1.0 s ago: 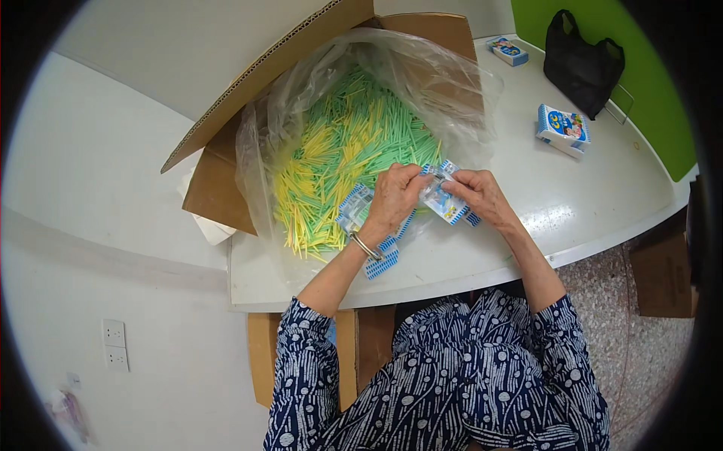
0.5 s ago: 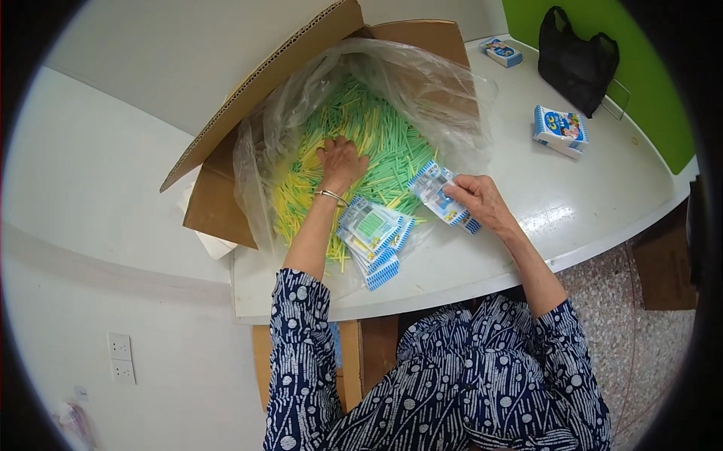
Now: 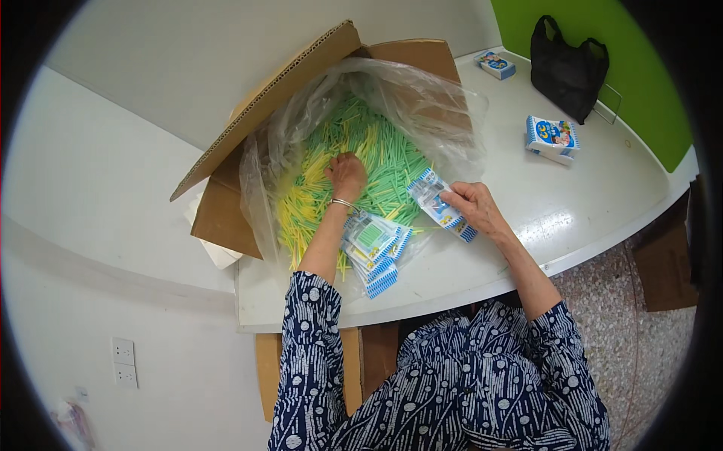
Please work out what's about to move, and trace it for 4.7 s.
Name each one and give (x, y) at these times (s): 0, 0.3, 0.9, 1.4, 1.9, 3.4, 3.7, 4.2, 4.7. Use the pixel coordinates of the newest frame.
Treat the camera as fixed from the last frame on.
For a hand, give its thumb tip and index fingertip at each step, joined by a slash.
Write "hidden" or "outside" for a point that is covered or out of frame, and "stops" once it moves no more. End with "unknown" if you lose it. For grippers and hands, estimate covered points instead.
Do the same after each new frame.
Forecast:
blue-and-white striped plastic packet: (435, 198) (435, 189) (406, 152) (407, 166) (425, 200) (430, 208) (438, 212) (445, 196) (441, 203)
small bunch of green and yellow straws: (342, 158) (329, 141) (378, 162) (367, 167) (378, 159) (431, 210) (438, 214) (444, 205) (440, 210)
left hand: (357, 165)/(352, 160) (341, 148)/(333, 148) (390, 156)/(393, 154) (367, 153)/(373, 153) (374, 143)/(394, 149) (432, 192)/(429, 171) (440, 197)/(438, 177) (400, 209)/(393, 208) (385, 173)/(379, 164)
right hand: (445, 196)/(448, 205) (447, 187)/(449, 200) (406, 157)/(399, 157) (419, 161)/(414, 164) (432, 200)/(428, 205) (431, 219)/(429, 216) (432, 226)/(435, 223) (443, 204)/(440, 206) (439, 210)/(438, 214)

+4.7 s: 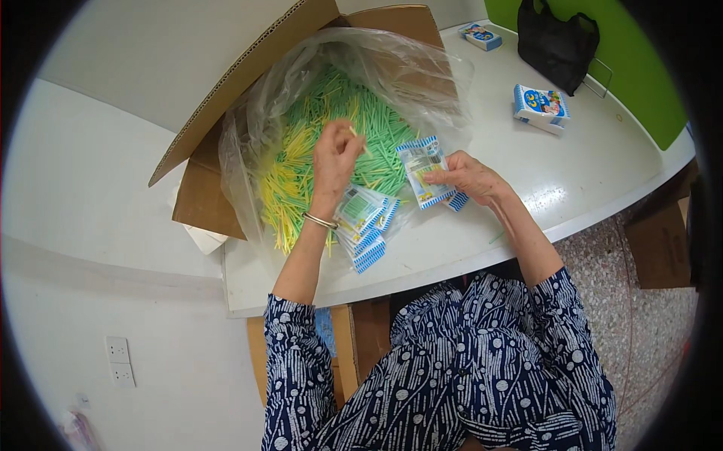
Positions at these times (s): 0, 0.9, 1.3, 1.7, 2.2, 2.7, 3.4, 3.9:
blue-and-white striped plastic packet: (426, 171) (420, 189) (351, 190) (354, 208) (354, 214) (358, 217) hidden hidden
small bunch of green and yellow straws: (426, 179) (419, 194) (354, 194) (356, 211) (355, 219) (362, 223) hidden hidden
stack of filled blue-striped packets: (365, 222) (365, 222) (365, 222) (365, 222) (359, 237) (359, 239) (365, 239) (340, 229)
left hand: (366, 143)/(360, 135) (401, 161)/(403, 157) (348, 176)/(350, 171) (338, 199)/(320, 189) (346, 235)/(347, 233) (355, 237)/(355, 223) (386, 258)/(345, 223) (368, 246)/(313, 212)
right hand: (424, 179)/(424, 184) (415, 194)/(413, 194) (376, 188)/(383, 190) (367, 202)/(385, 194) (368, 215)/(384, 206) (374, 224)/(373, 196) (389, 256)/(381, 207) (360, 243)/(357, 189)

